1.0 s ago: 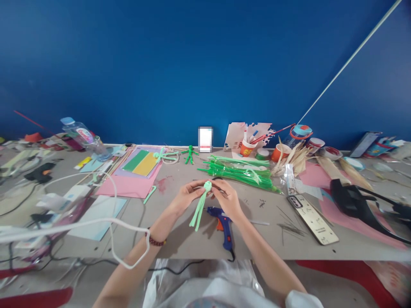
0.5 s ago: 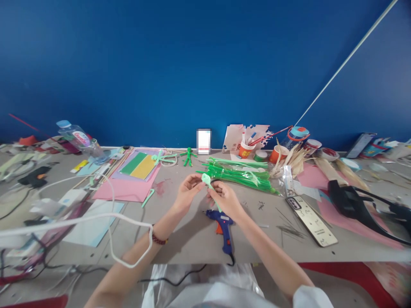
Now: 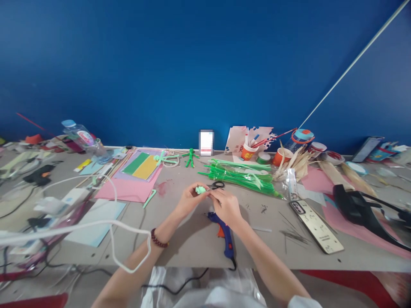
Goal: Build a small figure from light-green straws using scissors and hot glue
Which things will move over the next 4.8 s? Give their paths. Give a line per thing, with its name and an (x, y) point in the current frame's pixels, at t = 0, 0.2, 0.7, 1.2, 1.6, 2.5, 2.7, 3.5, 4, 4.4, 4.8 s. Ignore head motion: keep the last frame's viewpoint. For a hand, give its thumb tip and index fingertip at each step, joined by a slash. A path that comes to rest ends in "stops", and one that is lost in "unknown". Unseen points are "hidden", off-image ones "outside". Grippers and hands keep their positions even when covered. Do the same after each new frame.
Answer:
light-green figure with round head: (201, 190) (201, 193) (202, 193) (203, 194) (209, 187) (210, 191) stops
right hand: (213, 195)/(207, 196) (216, 194)/(209, 196) (218, 193)/(210, 195) (220, 195)/(210, 196) (217, 193)/(212, 189) (216, 196)/(210, 192) (215, 195)/(210, 191) (216, 196)/(209, 196) (216, 196)/(208, 195) stops

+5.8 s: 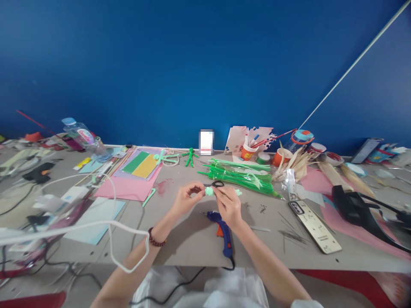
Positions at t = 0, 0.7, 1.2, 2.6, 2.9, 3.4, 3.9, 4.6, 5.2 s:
left hand: (205, 192)/(204, 192) (206, 194)/(208, 186) (207, 195)/(210, 189) (209, 194)/(209, 192) (209, 194)/(209, 192) (207, 192)/(210, 189) (208, 196)/(211, 191) (202, 195)/(210, 194) (203, 200)/(210, 200)

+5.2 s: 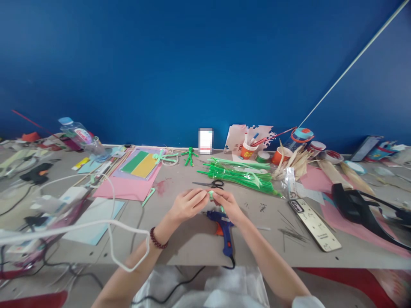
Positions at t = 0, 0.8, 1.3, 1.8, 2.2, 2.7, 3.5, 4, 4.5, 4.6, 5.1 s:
left hand: (203, 199)/(209, 199) (207, 193)/(208, 193) (207, 195)/(210, 193) (208, 193)/(210, 192) (206, 192)/(209, 191) (205, 192)/(208, 191) (210, 198)/(213, 190) (209, 198)/(214, 191) stops

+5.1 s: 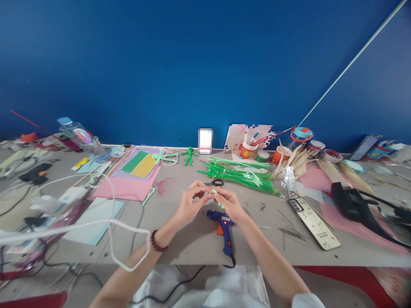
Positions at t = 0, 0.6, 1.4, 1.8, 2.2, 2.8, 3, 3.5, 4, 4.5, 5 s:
light-green figure with round head: (214, 193) (213, 194) (212, 192) (210, 190) (208, 190) (201, 184) (194, 179) (191, 177) (195, 179) (205, 188) (207, 191)
blue hot glue gun: (223, 222) (223, 222) (223, 222) (223, 222) (223, 222) (223, 222) (223, 222) (224, 222) (234, 217) (243, 208) (239, 208)
left hand: (210, 196)/(212, 193) (210, 197)/(213, 193) (209, 194)/(211, 186) (209, 194)/(212, 182) (209, 194)/(206, 188) (202, 188)/(205, 179) (195, 182)/(195, 173) (192, 179)/(191, 171) (196, 181)/(196, 173) (206, 192)/(206, 183) (208, 195)/(209, 186)
right hand: (214, 194)/(207, 190) (214, 194)/(207, 188) (216, 193)/(213, 188) (216, 191)/(210, 188) (213, 195)/(211, 187) (221, 187)/(217, 185) (221, 201)/(224, 208) (223, 232)/(234, 243) (232, 226)/(230, 231) (235, 221)/(231, 215) (229, 220)/(227, 215)

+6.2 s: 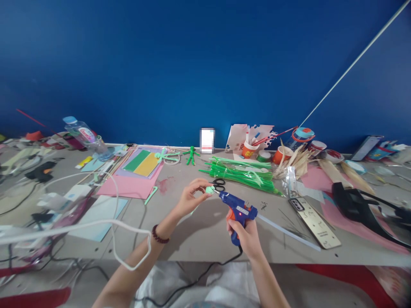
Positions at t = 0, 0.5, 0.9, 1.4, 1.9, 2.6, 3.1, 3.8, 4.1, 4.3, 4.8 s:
light-green figure with round head: (209, 191) (210, 191) (210, 191) (210, 192) (212, 192) (208, 189) (202, 183) (205, 186) (205, 186) (206, 188) (207, 189)
blue hot glue gun: (241, 210) (242, 211) (242, 211) (240, 213) (243, 213) (243, 211) (239, 210) (233, 211) (229, 212) (230, 217) (230, 217)
left hand: (210, 195)/(213, 187) (211, 195)/(213, 188) (210, 196)/(212, 188) (209, 195)/(212, 190) (209, 194)/(215, 191) (210, 191)/(210, 184) (203, 183)/(203, 175) (205, 186)/(201, 181) (205, 185)/(201, 181) (205, 188)/(204, 183) (208, 192)/(206, 182)
right hand: (230, 219)/(229, 220) (230, 221)/(231, 225) (231, 222)/(231, 225) (230, 222)/(228, 221) (231, 221)/(230, 220) (232, 221)/(231, 222) (241, 206)/(234, 225) (229, 207)/(241, 230) (228, 208)/(238, 226) (228, 196)/(230, 205) (213, 188)/(210, 186)

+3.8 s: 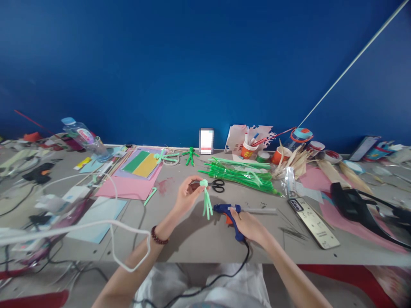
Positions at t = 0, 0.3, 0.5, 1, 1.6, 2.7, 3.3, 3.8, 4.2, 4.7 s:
left hand: (204, 187)/(201, 182) (204, 186)/(201, 182) (205, 189)/(203, 183) (207, 193)/(205, 183) (207, 191)/(205, 187) (205, 190)/(204, 188) (206, 191)/(207, 189) stops
right hand: (228, 208)/(241, 230) (228, 209)/(238, 227) (227, 197)/(229, 206) (212, 189)/(210, 187) (214, 192)/(210, 192) (210, 194)/(208, 192) (209, 194)/(208, 190) (210, 195)/(206, 191) (207, 197)/(206, 190) (210, 195)/(211, 184)

